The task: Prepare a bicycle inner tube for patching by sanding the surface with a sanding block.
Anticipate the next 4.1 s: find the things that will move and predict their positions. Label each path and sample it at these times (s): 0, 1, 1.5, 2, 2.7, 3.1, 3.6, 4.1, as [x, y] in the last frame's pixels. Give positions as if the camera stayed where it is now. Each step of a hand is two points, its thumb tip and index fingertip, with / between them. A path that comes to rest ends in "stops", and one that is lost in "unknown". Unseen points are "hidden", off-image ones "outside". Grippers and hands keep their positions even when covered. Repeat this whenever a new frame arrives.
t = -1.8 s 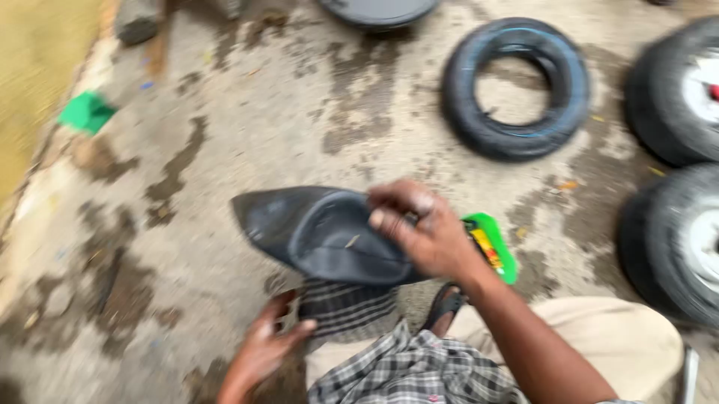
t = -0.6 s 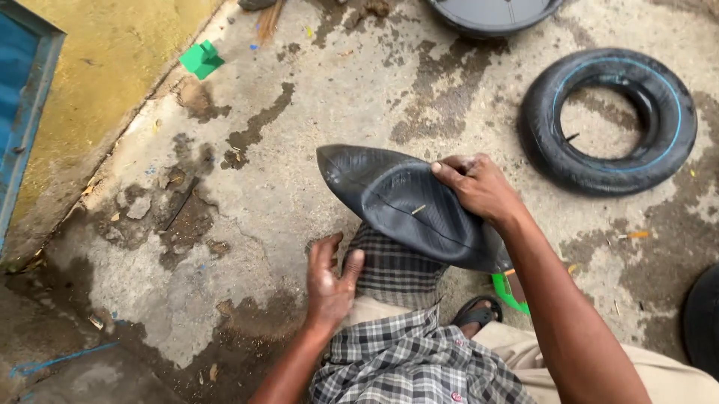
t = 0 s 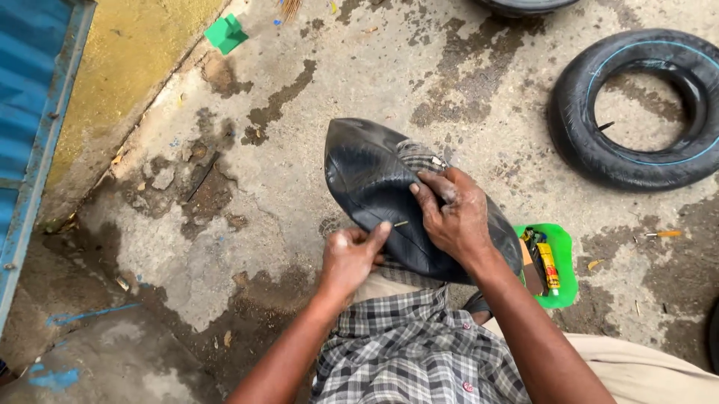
deflated black inner tube: [404, 206] [428, 224] [435, 214] [437, 172] [450, 167] [435, 167] [429, 156] [419, 141]
small pale matchstick: [400, 223] [426, 241] [450, 224] [440, 198] hidden hidden hidden hidden
left hand: [388, 227]/[379, 251] [394, 224]/[408, 219] [414, 199]/[441, 205] [414, 190]/[430, 189] [418, 178]/[436, 174] [420, 183]/[436, 178] [366, 169]/[376, 151] [350, 156]/[369, 141]
right hand: [416, 184]/[421, 174] [450, 172]/[454, 175] [482, 223]/[488, 193] [457, 206]/[446, 193] [617, 152]/[655, 133] [474, 124]/[490, 89] outside/[706, 163] [413, 207]/[456, 164]

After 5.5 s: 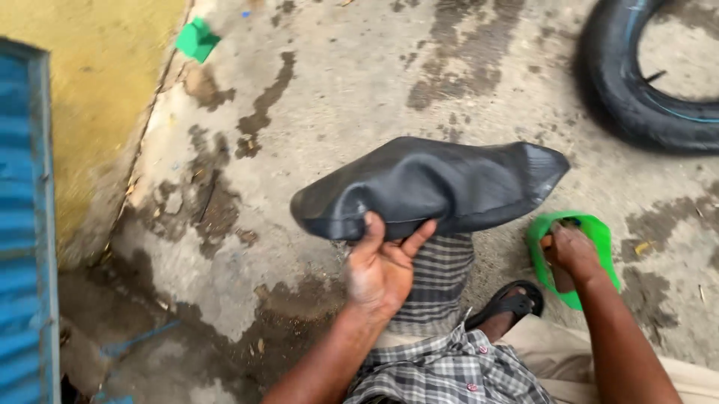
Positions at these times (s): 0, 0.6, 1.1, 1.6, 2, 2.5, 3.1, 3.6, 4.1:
deflated black inner tube: [427, 189] [420, 216] [416, 215] [415, 201] [411, 222] [420, 223] [405, 218] [403, 233] [426, 219]
brown and orange sanding block: [558, 265] [649, 329] outside outside [568, 320] [472, 298] [483, 209] [524, 250] [484, 304]
left hand: [368, 215]/[379, 193] [384, 237]/[405, 223] [394, 236]/[404, 214] [381, 226]/[397, 206] [399, 238]/[417, 223] [420, 248]/[453, 238] [438, 249]/[452, 234] [447, 258]/[456, 238] [458, 259]/[466, 249]

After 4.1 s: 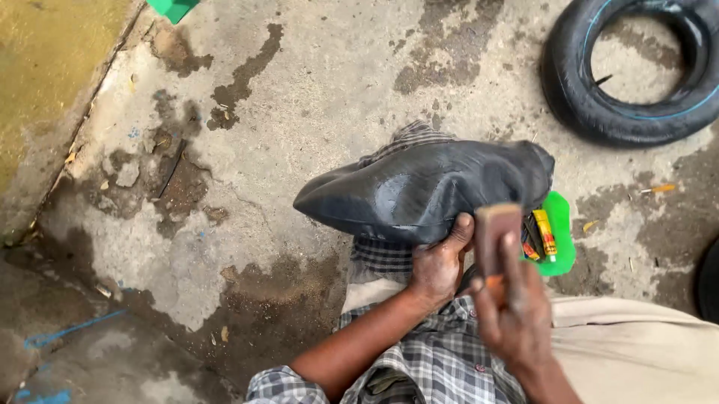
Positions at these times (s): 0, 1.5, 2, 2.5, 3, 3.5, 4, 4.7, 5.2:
deflated black inner tube: [427, 191] [424, 196] [417, 179] [408, 191] [418, 198] [418, 189] [408, 182] [420, 183] [419, 180]
brown and orange sanding block: [497, 251] [490, 214] [473, 201] [481, 173] [494, 229] [468, 244] [467, 196] [465, 246] [473, 220]
left hand: [458, 225]/[464, 217] [422, 221]/[427, 209] [435, 212]/[437, 197] [436, 217]/[442, 201] [435, 215]/[440, 202] [438, 213]/[444, 204] [431, 211]/[437, 203] [438, 208]/[442, 195] [439, 205]/[443, 195]
right hand: [483, 275]/[521, 230] [487, 239]/[512, 192] [463, 238]/[479, 192] [468, 209]/[490, 164] [472, 240]/[499, 200] [456, 259]/[484, 217] [450, 219]/[478, 174] [456, 256]/[485, 220] [453, 240]/[481, 198]

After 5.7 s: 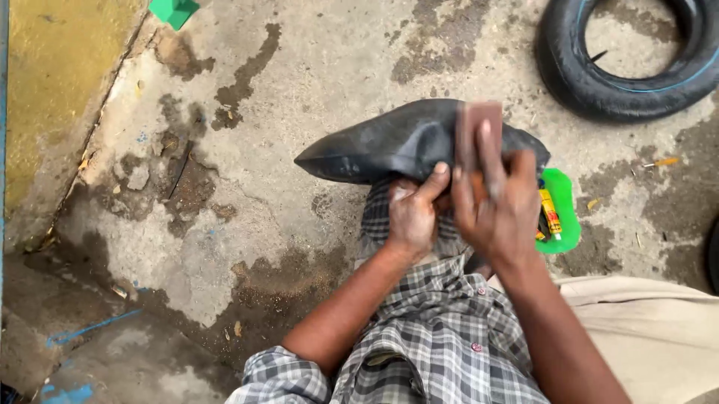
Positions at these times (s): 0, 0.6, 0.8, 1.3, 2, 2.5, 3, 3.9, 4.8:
deflated black inner tube: [421, 141] [425, 153] [426, 150] [416, 158] [419, 154] [428, 155] [431, 160] [417, 158] [426, 159]
brown and orange sanding block: [479, 148] [476, 203] [472, 183] [478, 143] [465, 170] [479, 213] [483, 207] [482, 153] [521, 141]
left hand: [444, 174]/[449, 169] [447, 204]/[445, 190] [449, 203]/[445, 180] [446, 206]/[443, 184] [446, 206]/[445, 191] [453, 208]/[453, 195] [460, 204]/[451, 180] [452, 210]/[450, 193] [460, 206]/[460, 189]
right hand: [464, 184]/[493, 135] [471, 234]/[494, 190] [464, 214]/[481, 170] [472, 179]/[487, 140] [461, 201]/[472, 162] [473, 240]/[493, 198] [475, 218]/[495, 176] [473, 187]/[491, 147] [505, 179]/[540, 139]

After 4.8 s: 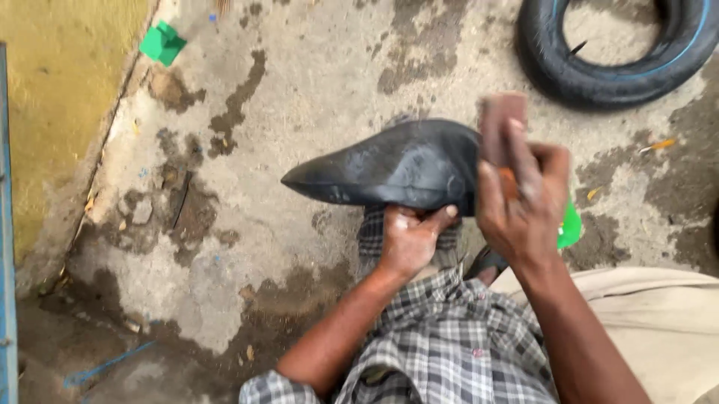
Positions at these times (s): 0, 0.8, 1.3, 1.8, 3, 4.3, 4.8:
deflated black inner tube: [413, 166] [410, 166] [399, 176] [411, 164] [407, 171] [400, 170] [411, 170]
brown and orange sanding block: [502, 143] [487, 129] [494, 160] [486, 201] [494, 140] [468, 141] [489, 181]
left hand: [452, 210]/[450, 193] [447, 208]/[449, 209] [446, 208]/[447, 199] [445, 209]/[447, 217] [446, 213]/[446, 220] [435, 217]/[431, 219] [447, 217]/[442, 219]
right hand: [491, 182]/[520, 139] [469, 172]/[495, 123] [477, 195]/[503, 149] [469, 228]/[485, 187] [476, 175]/[496, 130] [461, 173]/[472, 130] [475, 205]/[489, 163]

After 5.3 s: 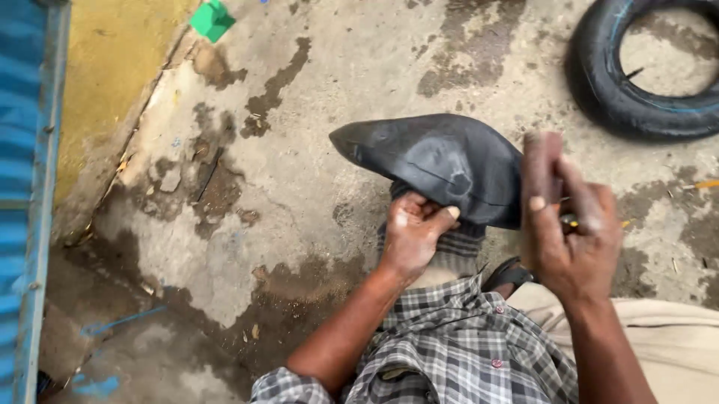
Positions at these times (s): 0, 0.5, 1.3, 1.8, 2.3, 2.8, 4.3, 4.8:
deflated black inner tube: [444, 166] [427, 156] [434, 155] [426, 160] [433, 155] [431, 158] [428, 161] [424, 158]
brown and orange sanding block: [541, 180] [476, 222] [485, 217] [486, 194] [506, 156] [529, 161] [481, 198] [484, 162]
left hand: [452, 216]/[450, 203] [456, 212]/[459, 212] [455, 213]/[455, 220] [456, 216]/[450, 225] [469, 214]/[463, 222] [468, 213]/[463, 218] [454, 213]/[454, 217] [457, 218]/[454, 224]
right hand: [529, 205]/[550, 171] [475, 245]/[493, 206] [479, 236]/[501, 197] [475, 210]/[494, 172] [493, 184]/[516, 145] [514, 189]/[548, 145] [471, 217]/[489, 175] [477, 195]/[494, 150]

